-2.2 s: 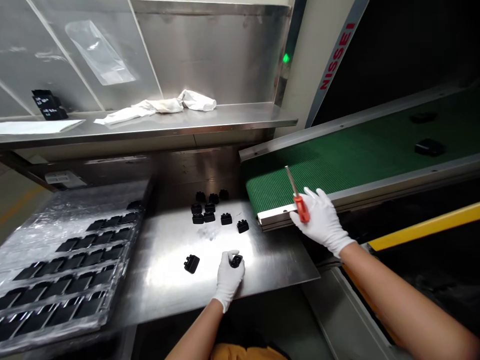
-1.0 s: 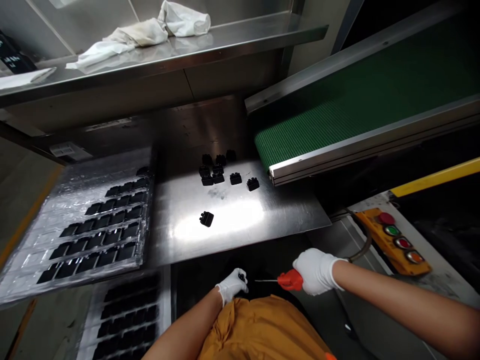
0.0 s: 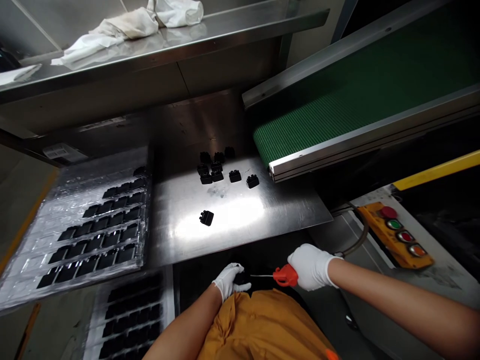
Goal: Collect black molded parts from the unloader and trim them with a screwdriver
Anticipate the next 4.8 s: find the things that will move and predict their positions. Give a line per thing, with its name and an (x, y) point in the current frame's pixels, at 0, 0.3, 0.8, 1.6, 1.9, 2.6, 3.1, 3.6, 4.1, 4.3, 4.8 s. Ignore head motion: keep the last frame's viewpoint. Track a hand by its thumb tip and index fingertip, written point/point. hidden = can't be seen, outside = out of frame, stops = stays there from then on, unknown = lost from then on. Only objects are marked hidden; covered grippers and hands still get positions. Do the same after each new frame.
red air blow gun with metal nozzle: (285, 276) (280, 276) (286, 268) (285, 269) (284, 263) (294, 268) (292, 269) (288, 270) (287, 266) stops
black molded connector part: (241, 277) (241, 274) (238, 270) (238, 267) (237, 266) (227, 245) (239, 269) (237, 271) (240, 265) (243, 266) (245, 260)
left hand: (244, 267)/(241, 266) (243, 261)/(242, 262) (241, 258)/(242, 267) (251, 275)/(241, 267) (246, 276)/(239, 267) (239, 251)/(234, 246) (244, 267)/(242, 265) (243, 261)/(238, 257) (247, 272)/(244, 262) (245, 277)/(248, 264) (246, 269)/(251, 261)
right hand: (303, 283)/(301, 276) (297, 282)/(296, 276) (306, 275)/(302, 270) (306, 276)/(302, 271) (302, 266)/(299, 263) (312, 273)/(307, 268) (312, 276)/(307, 270) (306, 276)/(303, 269) (307, 273)/(303, 267) (307, 270)/(304, 265) (304, 269)/(300, 262)

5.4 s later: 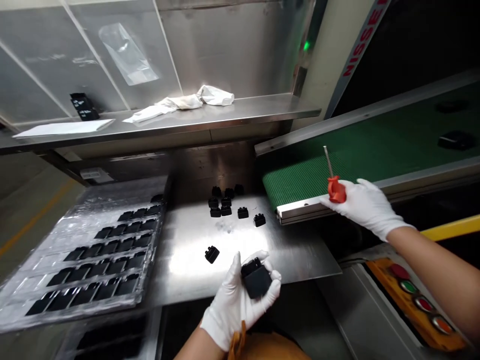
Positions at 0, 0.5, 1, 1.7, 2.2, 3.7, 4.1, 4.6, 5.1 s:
black molded connector part: (256, 278) (249, 272) (261, 269) (274, 257) (269, 272) (243, 287) (260, 301) (220, 304) (194, 313)
left hand: (241, 252)/(263, 254) (227, 243)/(254, 250) unknown
right hand: (324, 197)/(334, 193) (321, 243)/(319, 232) (274, 276)/(268, 267) (280, 263)/(279, 278) (271, 281)/(268, 287) (265, 300)/(265, 313) (267, 326)/(262, 327) (233, 309)/(239, 322) (204, 297)/(210, 329)

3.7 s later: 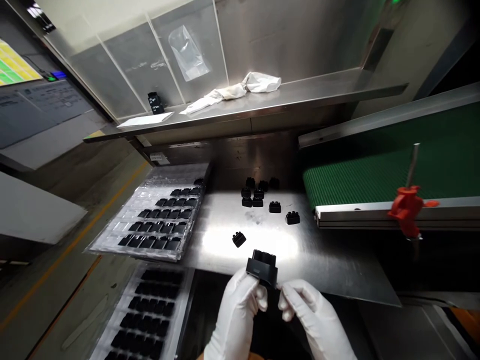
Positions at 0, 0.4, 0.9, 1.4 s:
black molded connector part: (262, 269) (277, 288) (239, 276) (216, 275)
left hand: (260, 268)/(260, 292) (272, 293)/(267, 315) (238, 272)/(248, 267) (219, 259)/(224, 272)
right hand: (283, 289)/(281, 301) (281, 311)/(276, 312) (250, 285)/(254, 297) (225, 265)/(228, 293)

